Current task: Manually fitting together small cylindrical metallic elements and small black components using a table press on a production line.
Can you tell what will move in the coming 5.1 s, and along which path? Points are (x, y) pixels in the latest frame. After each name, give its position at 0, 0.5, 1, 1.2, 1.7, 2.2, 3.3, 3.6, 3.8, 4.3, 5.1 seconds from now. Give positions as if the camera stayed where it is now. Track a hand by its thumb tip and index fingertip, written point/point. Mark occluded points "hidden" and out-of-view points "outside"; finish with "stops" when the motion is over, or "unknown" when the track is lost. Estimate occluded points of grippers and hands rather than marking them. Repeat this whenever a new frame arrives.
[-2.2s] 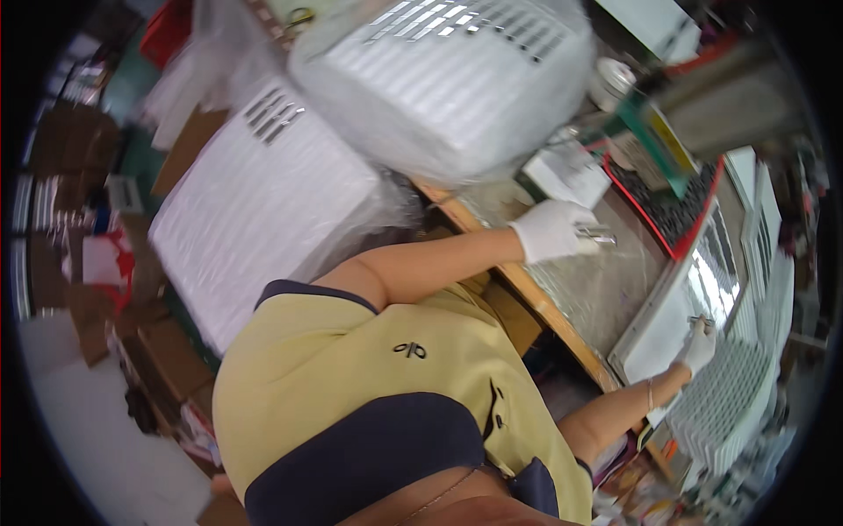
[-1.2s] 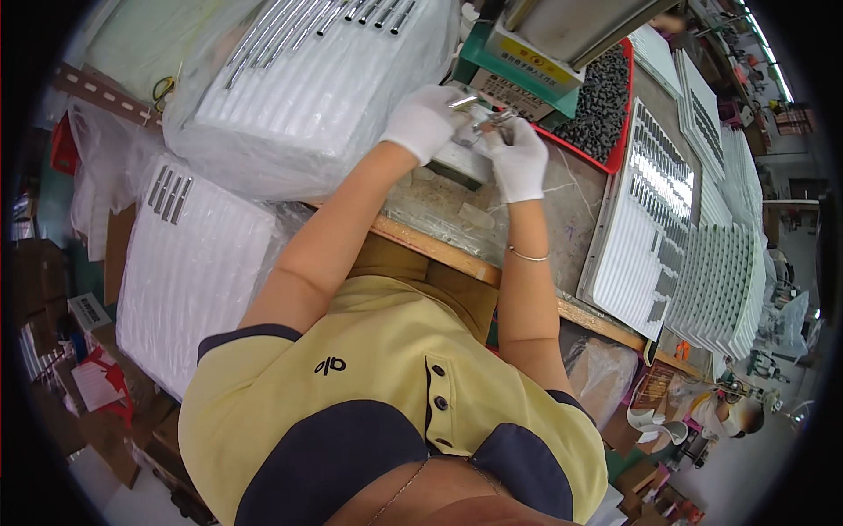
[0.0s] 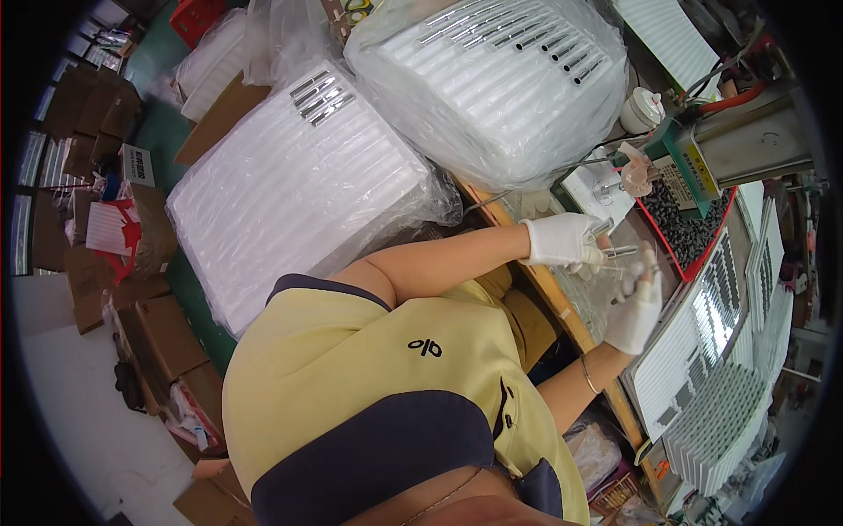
metal tweezers: (652, 256) (663, 257) (681, 247) (646, 217) (647, 211) (657, 235) (648, 246) (645, 249) (643, 251) (632, 213) (637, 234)
bunch of silver metal tubes: (606, 241) (602, 257) (497, 66) (516, 83) (555, 125) (591, 173) (600, 212) (597, 215) (597, 217) (605, 175) (588, 199)
silver metal tube: hidden hidden hidden (407, 21) (406, 26) (466, 68) (612, 234) (609, 233) (607, 235) (616, 189) (600, 218)
short shiny metal sleeve: hidden hidden hidden hidden hidden hidden hidden (672, 256) (637, 238) (629, 199) hidden
left hand: (603, 264)/(597, 252) (610, 281)/(597, 278) (503, 83)/(510, 77) (412, 33)/(398, 23) (418, 37)/(403, 32) (592, 184)/(585, 170) (610, 234)/(605, 232) (603, 239)/(601, 227) (604, 244)/(602, 230) (607, 194)/(605, 176) (601, 218)/(593, 224)
right hand: (642, 264)/(643, 252) (671, 268)/(660, 244) (678, 259)/(671, 251) (650, 218)/(649, 220) (655, 216)/(651, 222) (661, 249)/(655, 245) (693, 301)/(695, 310) (668, 259)/(667, 255) (631, 244)/(637, 242) (620, 204)/(626, 208) (626, 230)/(627, 217)

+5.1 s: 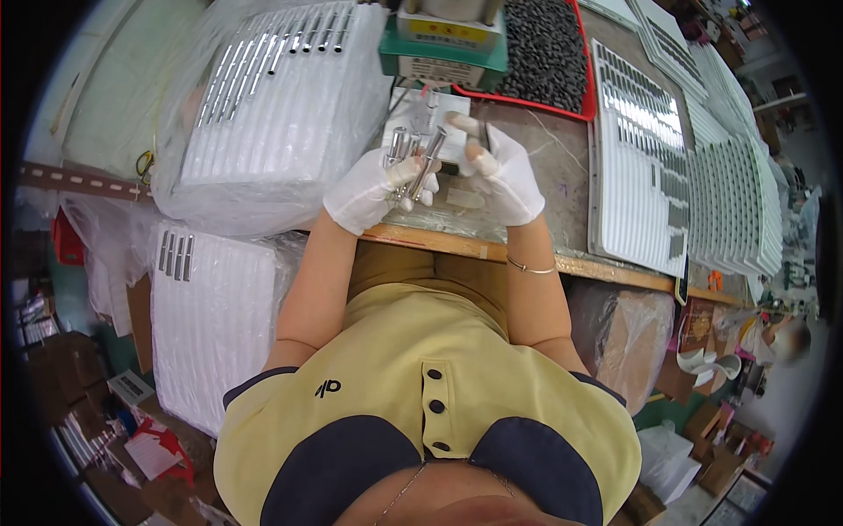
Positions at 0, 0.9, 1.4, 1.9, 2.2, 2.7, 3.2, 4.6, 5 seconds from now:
metal tweezers: (483, 135) (536, 127) (525, 99) (527, 138) (537, 162) (608, 134) hidden (534, 178) (572, 173)
bunch of silver metal tubes: (404, 153) (216, 97) (220, 80) (449, 145) (475, 164) (481, 150) (463, 160) (481, 167) (498, 162)
silver metal tube: hidden hidden (233, 73) (472, 150) (501, 162) (504, 156) (486, 168) (504, 168) (521, 171)
left hand: (424, 160)/(433, 166) (234, 100)/(216, 90) (236, 82)/(236, 85) (470, 166)/(455, 153) (491, 172)/(479, 162) (506, 172)/(496, 160) (487, 182)/(480, 171) (490, 173)/(488, 160) (519, 185)/(510, 174)
right hand: (464, 144)/(465, 127) (549, 135)/(541, 134) (529, 102)/(533, 103) (541, 145)/(537, 138) (550, 166)/(555, 163) (612, 141)/(610, 138) (589, 152)/(590, 147) (552, 191)/(554, 191) (587, 189)/(584, 181)

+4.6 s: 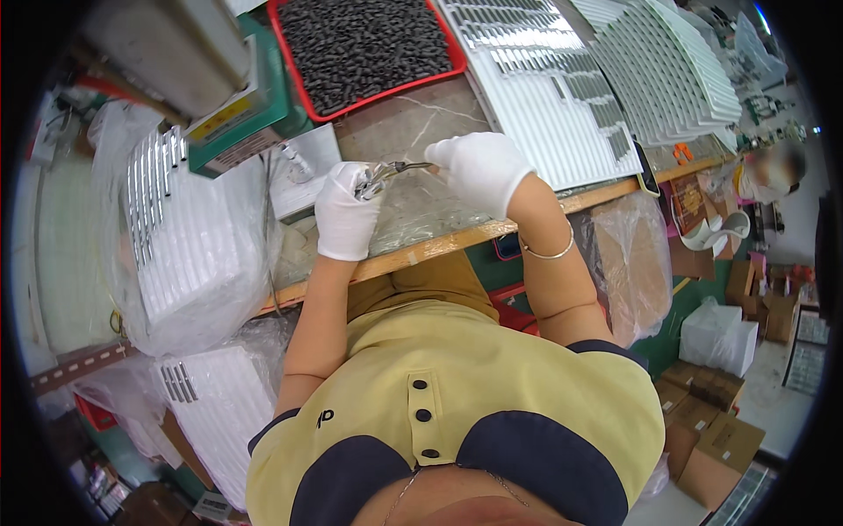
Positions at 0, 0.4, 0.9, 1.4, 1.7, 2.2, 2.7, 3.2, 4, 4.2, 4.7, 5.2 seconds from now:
metal tweezers: (419, 166) (456, 137) hidden hidden hidden (314, 151) (351, 162) (397, 114) (416, 136) (428, 132) (453, 125) (458, 123)
bunch of silver metal tubes: (367, 183) (382, 168) (361, 177) (338, 190) (289, 185) (236, 197) (297, 216) (311, 211) (374, 219) (353, 252) (189, 400) (194, 379)
silver metal tube: (390, 170) (408, 163) (384, 172) (365, 187) (345, 172) (300, 149) (331, 206) (336, 195) hidden hidden hidden hidden
short shiny metal sleeve: hidden hidden (562, 84) (374, 161) (356, 143) hidden hidden hidden hidden hidden hidden hidden
left hand: (380, 182)/(370, 173) (413, 178)/(400, 171) (391, 187)/(377, 177) (377, 195)/(361, 187) (339, 180)/(307, 166) (267, 190)/(264, 188) (337, 224)/(327, 213) (334, 209)/(341, 198) (397, 229)/(381, 223) (378, 267)/(364, 254) (200, 392)/(193, 395) (209, 366)/(187, 373)
right hand: (442, 168)/(446, 166) (479, 144)/(474, 137) (558, 87)/(567, 88) (377, 169)/(382, 149) (346, 180)/(357, 172) (304, 168)/(307, 147) (325, 185)/(324, 182) (393, 133)/(380, 118) (427, 137)/(401, 142) (466, 116)/(447, 123) (459, 115)/(434, 118) (460, 115)/(438, 119)

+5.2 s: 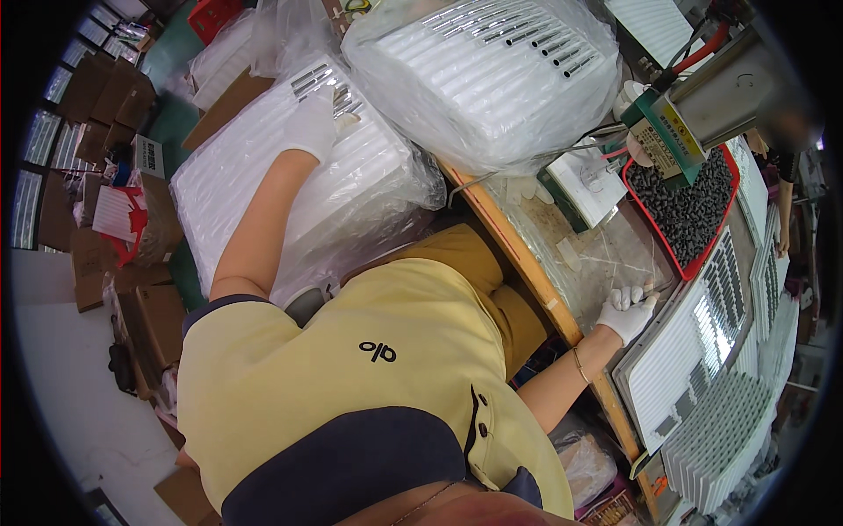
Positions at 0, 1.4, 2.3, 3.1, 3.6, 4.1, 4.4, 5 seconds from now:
metal tweezers: (652, 293) (653, 289) (656, 287) (645, 285) (634, 283) (620, 269) (629, 280) (609, 284)
bunch of silver metal tubes: (339, 105) (361, 128) (352, 129) stops
assembled silver tube: hidden hidden hidden hidden (512, 247) (544, 286) (549, 295) (540, 294)
left hand: (351, 120)/(331, 95) (358, 120)/(337, 90) (362, 88)/(325, 77) (303, 80)/(297, 77) (497, 250)/(494, 266) (523, 271)/(529, 281) (526, 275)/(534, 296) (528, 293)/(532, 286)
right hand: (659, 292)/(649, 276) (659, 290)/(648, 276) (659, 290)/(648, 276) (660, 299)/(654, 284) (640, 287)/(626, 278) (626, 276)/(606, 265) (631, 288)/(609, 285) (613, 285)/(596, 281)

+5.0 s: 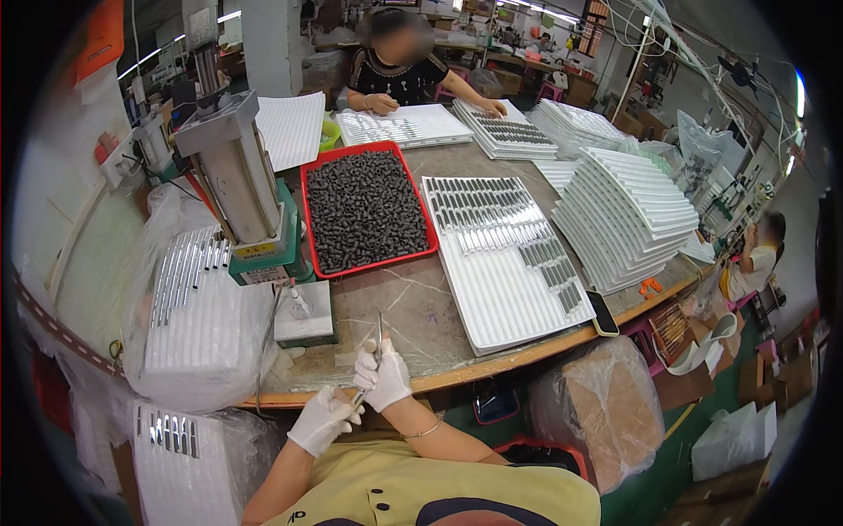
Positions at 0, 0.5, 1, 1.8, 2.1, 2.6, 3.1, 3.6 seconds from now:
metal tweezers: (379, 338) (455, 307) (442, 304) (445, 306) (436, 308) (434, 309) (434, 312) (442, 302)
assembled silver tube: (358, 398) (149, 416) (141, 426) hidden hidden hidden hidden hidden
left hand: (353, 407)/(352, 400) (155, 416)/(148, 410) (141, 428)/(136, 426) (124, 426)/(120, 420) (169, 412)/(148, 414) (162, 416)/(147, 415) (135, 436)/(137, 440) (134, 432)/(130, 429)
right hand: (385, 333)/(368, 350) (462, 301)/(446, 312) (450, 297)/(435, 311) (451, 300)/(436, 310) (442, 300)/(428, 312) (441, 306)/(427, 317) (442, 308)/(428, 318) (448, 296)/(434, 306)

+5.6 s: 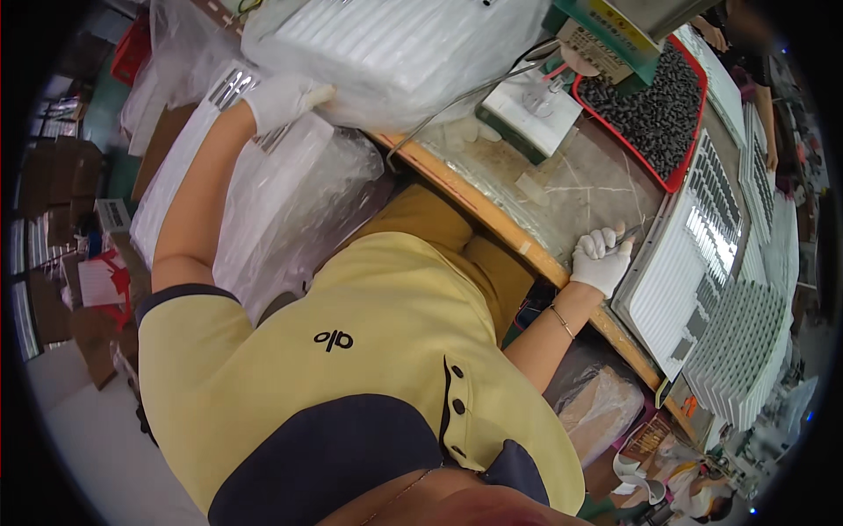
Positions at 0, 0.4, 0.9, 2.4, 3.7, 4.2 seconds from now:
metal tweezers: (631, 233) (626, 233) (626, 230) (609, 216) (652, 165) (650, 170)
silver metal tube: hidden hidden hidden (416, 52) (551, 171) (569, 159)
left hand: (330, 96)/(322, 106) (316, 104)/(312, 115) (312, 143)/(313, 124) (406, 48)/(405, 45) (540, 182)/(551, 167) (558, 171)/(563, 159)
right hand: (631, 237)/(620, 229) (632, 236)/(620, 226) (631, 236)/(620, 223) (612, 227)/(600, 215) (650, 164)/(653, 168) (648, 179)/(650, 178)

